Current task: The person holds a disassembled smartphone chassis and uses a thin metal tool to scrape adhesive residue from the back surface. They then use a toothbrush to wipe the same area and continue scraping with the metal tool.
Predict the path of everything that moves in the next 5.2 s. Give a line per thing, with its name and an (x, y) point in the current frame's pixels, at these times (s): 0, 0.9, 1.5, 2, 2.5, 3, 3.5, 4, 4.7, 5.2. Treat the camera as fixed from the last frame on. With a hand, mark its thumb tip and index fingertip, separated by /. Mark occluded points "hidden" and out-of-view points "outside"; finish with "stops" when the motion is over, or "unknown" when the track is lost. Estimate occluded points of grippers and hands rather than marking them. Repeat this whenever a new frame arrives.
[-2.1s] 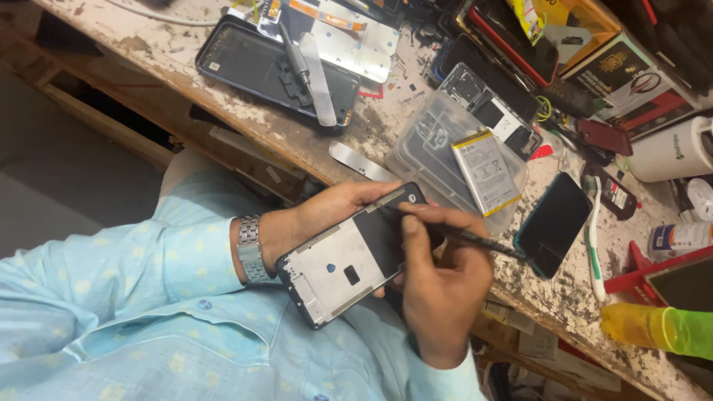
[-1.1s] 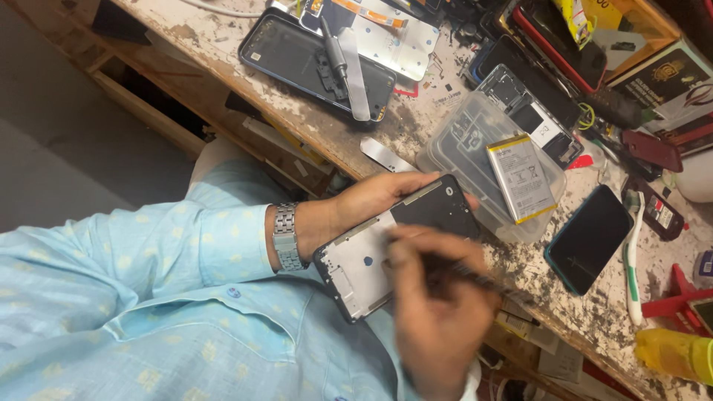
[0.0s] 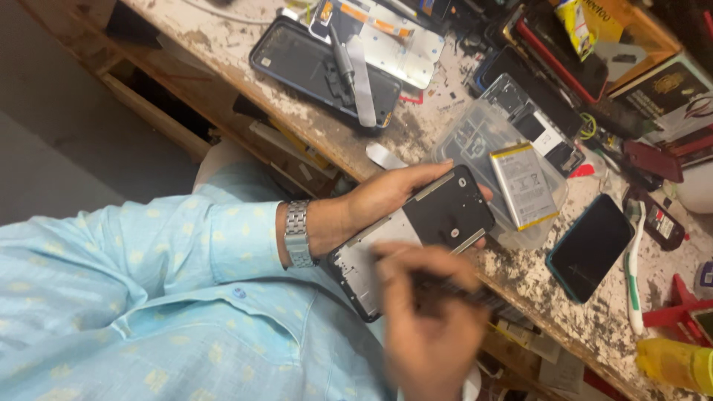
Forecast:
black and silver phone chassis: (410, 235) (425, 219) (428, 223) (431, 221) (425, 223) (430, 222) (432, 220) (433, 218) (439, 214) (442, 212)
black metal tweezers: (448, 287) (475, 287) (451, 288) (471, 285) (459, 301) (461, 311) (458, 306) (461, 305) (477, 281) (464, 268)
left hand: (448, 161)/(486, 197) (466, 137)/(506, 176) (467, 146)/(502, 186) (472, 142)/(509, 181) (471, 145)/(510, 185) (470, 144)/(510, 184) (472, 141)/(511, 180) (472, 140)/(509, 176) (481, 132)/(519, 169) (483, 130)/(520, 165)
right hand: (391, 268)/(401, 262) (400, 264)/(417, 256) (392, 267)/(410, 258) (403, 257)/(423, 250) (395, 263)/(412, 262) (389, 268)/(408, 266) (390, 267)/(407, 268) (394, 263)/(413, 263) (410, 255)/(430, 252) (403, 258)/(418, 247)

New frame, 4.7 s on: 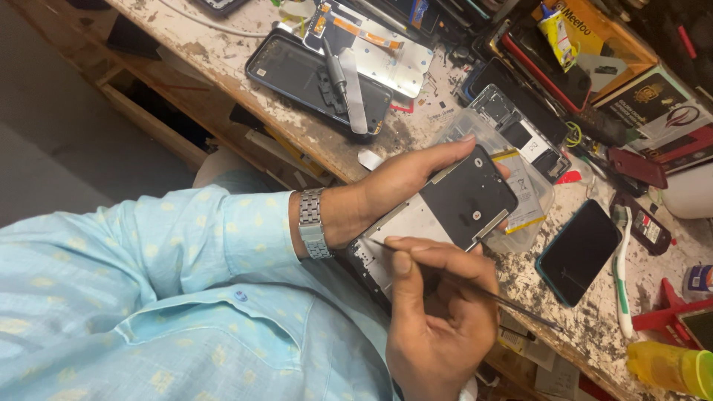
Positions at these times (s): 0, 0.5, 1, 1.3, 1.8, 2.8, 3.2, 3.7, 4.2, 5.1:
black and silver phone chassis: (431, 219) (433, 217) (427, 167) (392, 125) (362, 171) (361, 249) (362, 255) (362, 259) stops
black metal tweezers: (466, 283) (454, 271) (500, 299) (490, 292) (453, 323) (443, 285) (427, 285) (420, 285) (417, 285) (413, 274)
left hand: (470, 140)/(507, 176) (472, 138)/(508, 172) (418, 70)/(482, 85) (333, 58)/(403, 36) (327, 242)/(350, 107) (394, 304)/(341, 293) (389, 303)/(339, 302) (390, 305)/(341, 310) stops
right hand: (401, 259)/(420, 255) (395, 261)/(409, 251) (454, 275)/(478, 273) (465, 274)/(482, 276) (430, 278)/(447, 273) (415, 251)/(428, 249) (404, 245)/(417, 244) (402, 243)/(416, 243) (399, 244)/(412, 244) (403, 239)/(413, 232)

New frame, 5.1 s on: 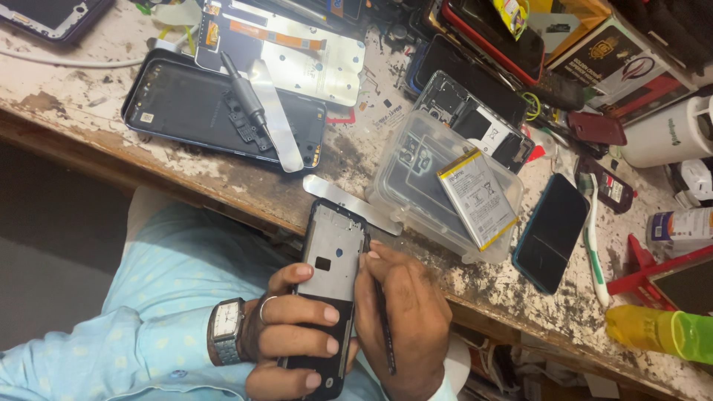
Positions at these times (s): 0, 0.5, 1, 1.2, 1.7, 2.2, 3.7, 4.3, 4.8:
black and silver phone chassis: (324, 300) (319, 295) (286, 301) (275, 290) (277, 289) (278, 289) (265, 270) (265, 273) (266, 276)
black metal tweezers: (381, 309) (387, 303) (410, 332) (412, 339) (397, 330) (396, 320) (387, 269) (383, 279) (379, 288)
left hand: (361, 337)/(305, 373) (359, 341)/(295, 359) (319, 355)/(236, 308) (299, 347)/(226, 277) (299, 342)/(227, 271) (300, 341)/(232, 271) (271, 317)/(221, 241) (273, 320)/(223, 243) (275, 327)/(223, 248)
right hand: (364, 267)/(373, 261) (369, 264)/(378, 261) (381, 285)/(393, 289) (381, 289)/(394, 292) (373, 285)/(384, 284) (368, 272)/(377, 268) (355, 239)/(366, 235) (356, 246)/(367, 241) (356, 259)/(361, 247)

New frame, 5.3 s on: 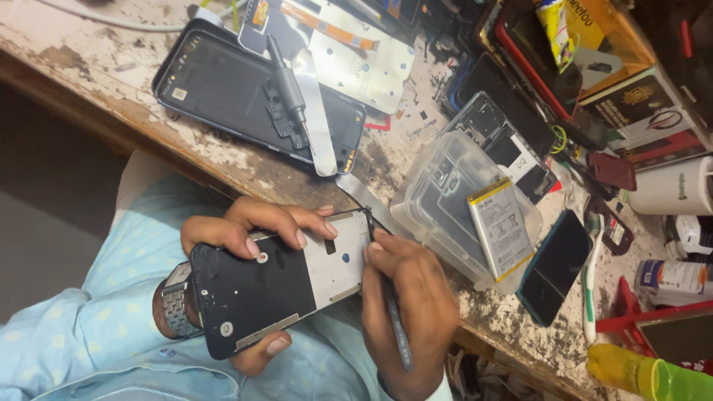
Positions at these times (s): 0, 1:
black metal tweezers: (390, 299) (391, 280)

